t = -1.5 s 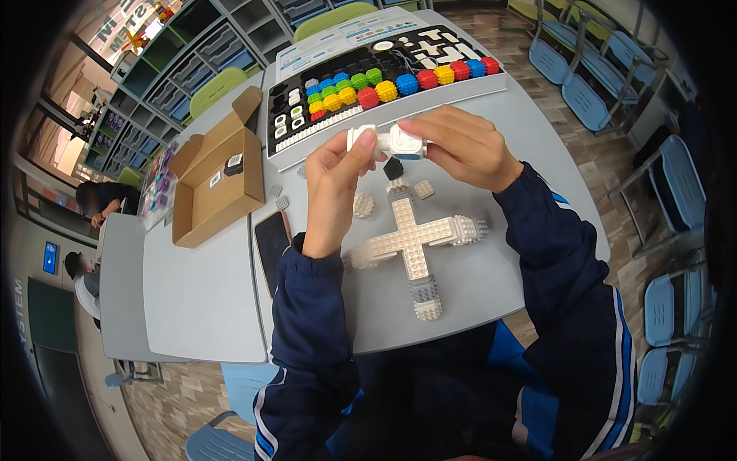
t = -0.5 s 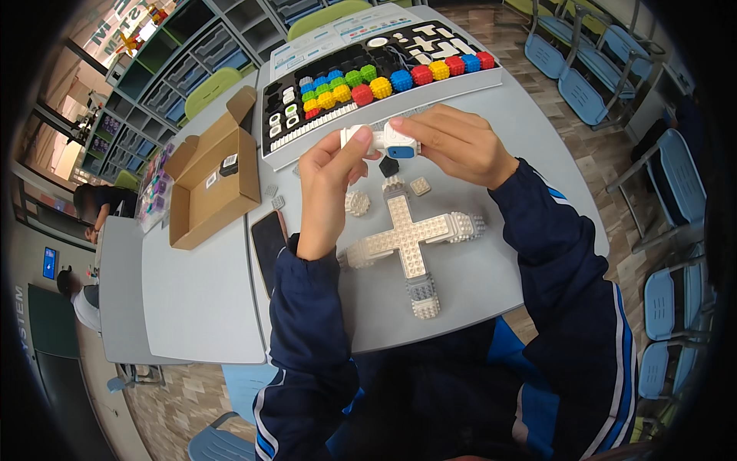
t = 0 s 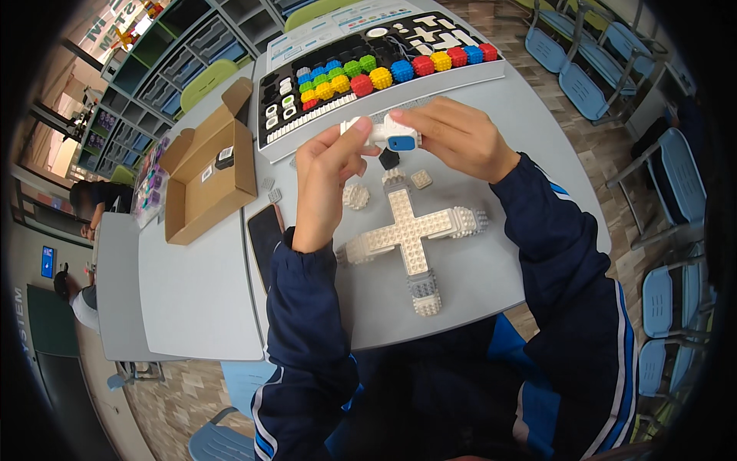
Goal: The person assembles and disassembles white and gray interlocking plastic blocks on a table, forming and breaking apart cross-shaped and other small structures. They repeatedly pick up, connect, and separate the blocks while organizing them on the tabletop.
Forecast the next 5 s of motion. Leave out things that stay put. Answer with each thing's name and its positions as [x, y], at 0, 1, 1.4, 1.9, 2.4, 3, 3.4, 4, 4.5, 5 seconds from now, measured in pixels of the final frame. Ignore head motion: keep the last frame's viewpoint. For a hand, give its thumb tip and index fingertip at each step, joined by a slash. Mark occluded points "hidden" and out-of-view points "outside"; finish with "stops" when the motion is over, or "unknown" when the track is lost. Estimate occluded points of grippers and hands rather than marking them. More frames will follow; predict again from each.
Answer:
white joint module with blue face: [386, 134] [391, 121] [391, 123] [391, 125] [380, 139] [404, 165] [404, 157] [402, 155] [405, 146] [256, 97]
small white square plate: [344, 130] [351, 128] [352, 130] [351, 133] [360, 126] [410, 151] [408, 143] [409, 137] [425, 84] [412, 143]
left hand: [358, 122]/[368, 137] [386, 140]/[367, 104] [382, 137]/[368, 113] [382, 141]/[367, 117] [394, 147]/[373, 118] [429, 176]/[407, 152] [428, 168]/[410, 148] [426, 158]/[407, 143] [415, 157]/[399, 129] [253, 84]/[249, 83]
right hand: [418, 137]/[394, 109] [408, 134]/[399, 109] [409, 136]/[398, 113] [409, 147]/[397, 112] [401, 169]/[385, 119] [426, 157]/[416, 142] [422, 147]/[412, 132] [419, 141]/[408, 126] [438, 88]/[425, 89] [432, 146]/[422, 140]

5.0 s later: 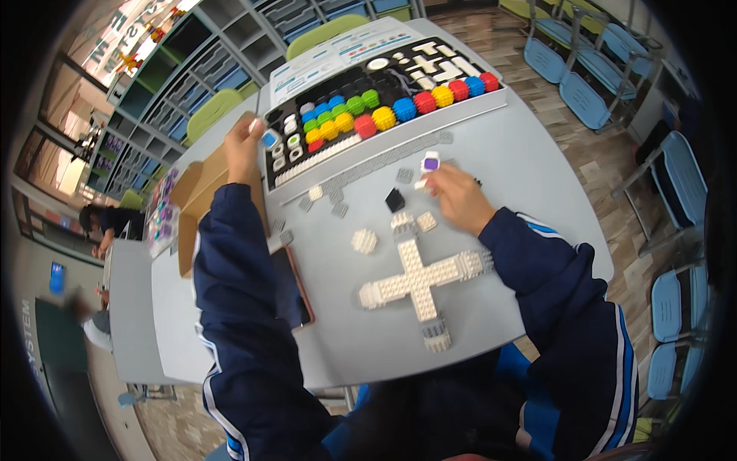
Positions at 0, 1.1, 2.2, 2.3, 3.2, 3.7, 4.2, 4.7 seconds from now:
white joint module with blue face: [265, 135] [279, 127] [277, 129] [276, 130] [276, 131] [275, 133] [280, 127] [274, 138]
small white square plate: [420, 184] [423, 205] [419, 207] [420, 206] [419, 208] [416, 208] [419, 208] [408, 202]
left hand: [261, 121]/[257, 119] [267, 120]/[263, 121] [267, 119]/[268, 119] [267, 119]/[268, 118] [268, 121]/[269, 119] [270, 131]/[265, 120] [278, 136]/[273, 120] [247, 131]/[244, 117]
right hand: [440, 187]/[430, 181] [430, 206]/[428, 202] [429, 206]/[428, 203] [429, 206]/[428, 203] [429, 207]/[428, 205] [426, 209]/[427, 205] [429, 208]/[429, 206] [419, 205]/[420, 201]

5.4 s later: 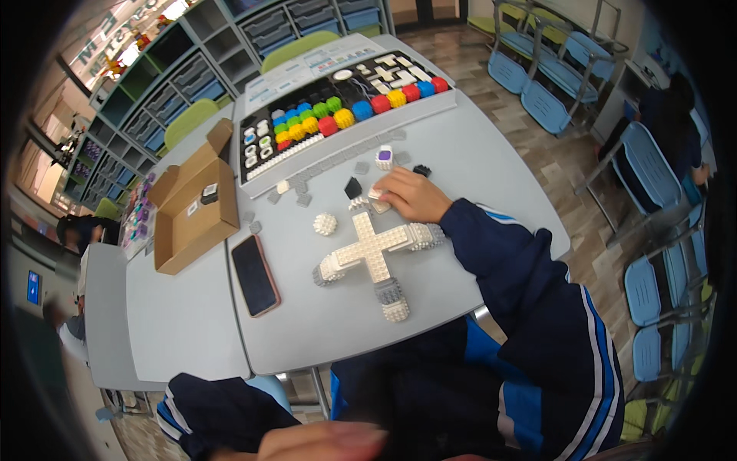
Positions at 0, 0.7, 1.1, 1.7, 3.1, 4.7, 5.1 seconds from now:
white joint module with blue face: [250, 136] [250, 136] [250, 136] [250, 136] [231, 151] stops
small white square plate: [375, 194] [367, 200] [362, 205] [366, 204] [372, 206] stops
left hand: outside/[344, 440] outside/[387, 438] outside/[400, 460] [303, 460]/[269, 442] [233, 139]/[231, 136] [236, 137]/[233, 135] [230, 136]/[228, 131]
right hand: [384, 199]/[381, 191] [377, 205]/[369, 198] [374, 210]/[361, 204] [384, 205]/[371, 199] [389, 216]/[371, 208] [390, 216]/[373, 209] unknown

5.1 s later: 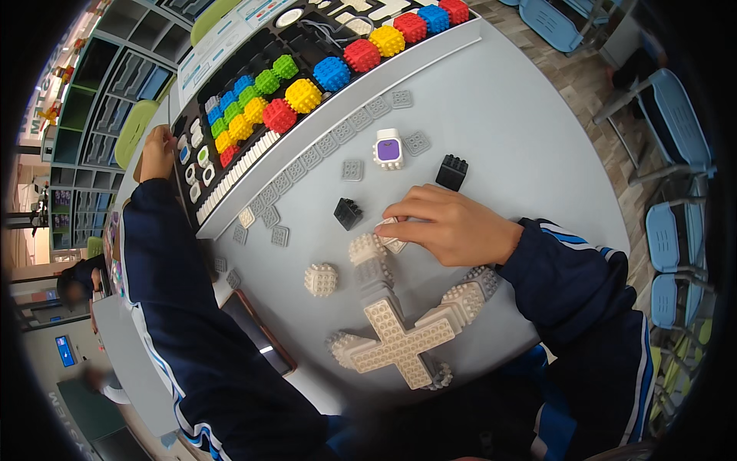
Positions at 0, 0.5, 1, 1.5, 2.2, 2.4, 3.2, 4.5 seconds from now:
left hand: [172, 141]/[168, 137] [182, 142]/[176, 141] [186, 137]/[180, 136] [189, 143]/[183, 144] [184, 158]/[180, 149] [185, 156]/[180, 147] [173, 151]/[172, 144] [171, 164]/[169, 143]

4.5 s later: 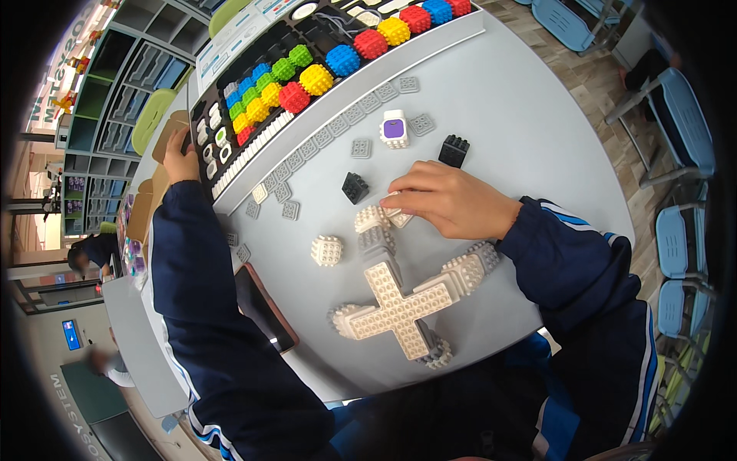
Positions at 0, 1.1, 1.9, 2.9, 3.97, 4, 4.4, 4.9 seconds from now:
white cross-shaped block structure: [397, 311] [397, 311] [397, 311] [397, 311] [406, 296] [405, 297] stops
left hand: [187, 147]/[186, 127] [264, 339]/[279, 322] outside outside [377, 315]/[359, 297] [377, 314]/[359, 298] [380, 317]/[359, 310] [374, 320]/[355, 311]
right hand: [421, 211]/[392, 205] [413, 207]/[394, 196] [396, 204]/[378, 198] [407, 201]/[386, 195] [448, 306]/[423, 269] [447, 307]/[425, 274] [451, 295]/[437, 273] [454, 296]/[440, 274]

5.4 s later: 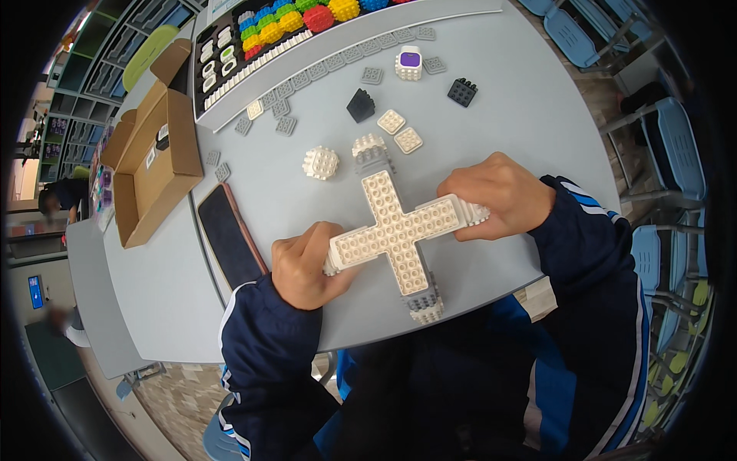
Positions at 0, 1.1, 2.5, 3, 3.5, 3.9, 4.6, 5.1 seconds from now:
white cross-shaped block structure: [395, 233] [430, 184] [389, 240] [364, 237] [369, 255] [394, 266] [395, 239] [400, 221]
short white and gray block stack: [330, 260] [322, 218] [303, 207] stops
long white and gray block stack: [473, 211] [504, 181] [470, 230] [442, 207] [451, 128] [462, 130] stops
left hand: [359, 255]/[340, 239] [351, 225]/[324, 194] [426, 299]/[412, 286] [390, 279]/[382, 274] [391, 303]/[387, 299] [389, 325]/[387, 318] [384, 273]/[369, 249] [389, 264]/[373, 243]
right hand: [455, 230]/[448, 201] [459, 197]/[456, 166] [431, 240]/[433, 208] [435, 219]/[435, 188] [444, 147]/[445, 110] [469, 195]/[427, 147] [441, 223]/[445, 195] [441, 216]/[446, 185]

